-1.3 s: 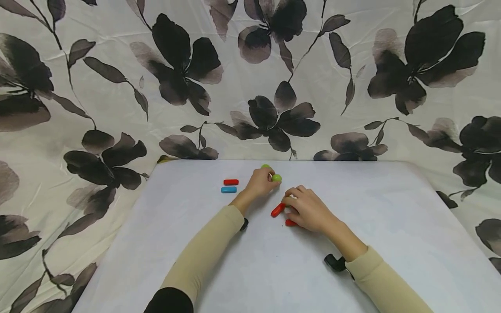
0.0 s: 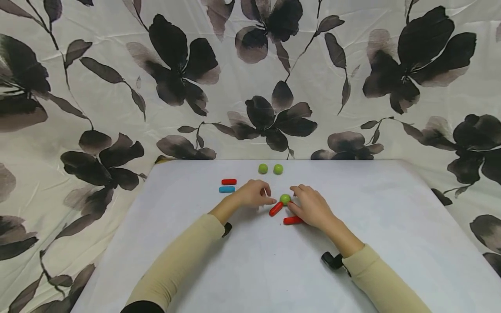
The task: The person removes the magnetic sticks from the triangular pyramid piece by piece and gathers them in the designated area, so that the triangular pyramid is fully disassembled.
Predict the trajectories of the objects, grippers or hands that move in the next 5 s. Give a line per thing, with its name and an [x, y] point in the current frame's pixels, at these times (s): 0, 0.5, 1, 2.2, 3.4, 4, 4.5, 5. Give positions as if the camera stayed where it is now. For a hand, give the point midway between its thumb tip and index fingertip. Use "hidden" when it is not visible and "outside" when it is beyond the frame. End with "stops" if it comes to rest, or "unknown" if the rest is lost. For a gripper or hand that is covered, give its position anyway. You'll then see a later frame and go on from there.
red magnetic stick: [276, 209] [275, 208] [275, 207] [233, 202] [223, 198] stops
left hand: [265, 199] [265, 214] [266, 213] [227, 204] [214, 198] [238, 204] [271, 200] [277, 199]
right hand: [281, 197] [274, 199] [271, 200] [274, 199] [277, 197] [295, 205] [289, 205] [288, 207]

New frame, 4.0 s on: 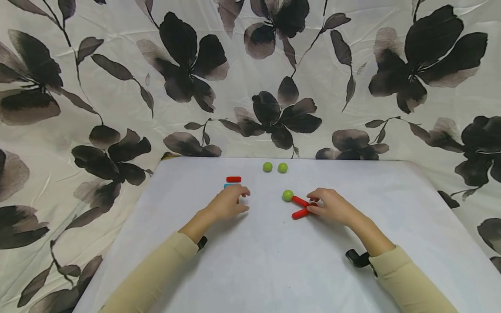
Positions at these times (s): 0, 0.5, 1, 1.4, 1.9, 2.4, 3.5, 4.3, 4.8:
green magnetic ball: [287, 196] [287, 196] [287, 196] [287, 198] [286, 198] [282, 193] [288, 186] [296, 171] [292, 170]
left hand: [243, 200] [276, 197] [282, 196] [281, 198] [280, 198] [277, 194] [282, 186] [289, 170] [287, 166]
right hand: [300, 202] [294, 202] [292, 204] stops

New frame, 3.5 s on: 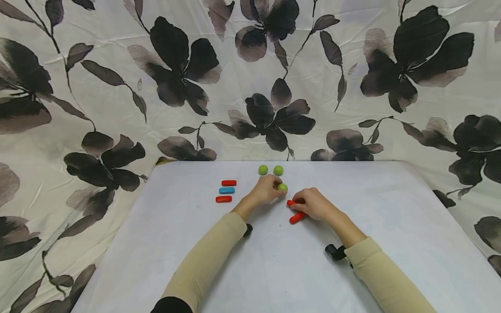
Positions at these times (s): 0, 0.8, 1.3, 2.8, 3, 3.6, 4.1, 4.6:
green magnetic ball: [283, 188] [292, 172] [287, 172] stops
red magnetic stick: [293, 203] [293, 204] [293, 204] [294, 210] [294, 211] [291, 209] [277, 209] [234, 208]
left hand: [277, 188] [284, 172] [282, 167] [284, 211] [285, 212] [281, 212] [269, 212] [228, 210]
right hand: [284, 205] [285, 206] [284, 206] [298, 207] stops

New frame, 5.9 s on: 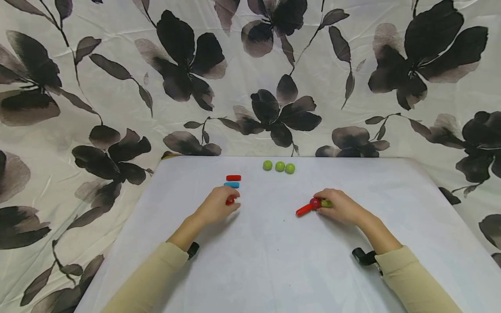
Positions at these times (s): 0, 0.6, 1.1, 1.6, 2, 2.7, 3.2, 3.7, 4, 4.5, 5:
red magnetic stick: [304, 210] [299, 209] [299, 208] [298, 210] [297, 209] [260, 214] [230, 211] [224, 209] stops
left hand: [234, 201] [283, 212] [288, 211] [287, 212] [285, 212] [251, 217] [222, 214] [216, 210] [215, 210] [220, 208] [271, 212]

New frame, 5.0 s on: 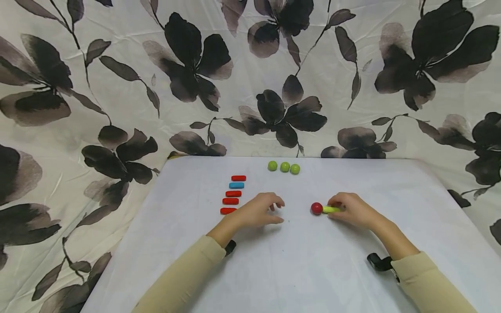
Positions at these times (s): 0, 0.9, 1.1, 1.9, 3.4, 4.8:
red magnetic ball: [316, 209] [314, 208] [313, 208] [307, 208] [313, 177] [310, 177]
yellow-green magnetic stick: [331, 210] [328, 211] [327, 211] [324, 211] [325, 211] [273, 220]
left hand: [276, 213] [307, 209] [306, 209] [300, 209] [303, 178] [261, 221]

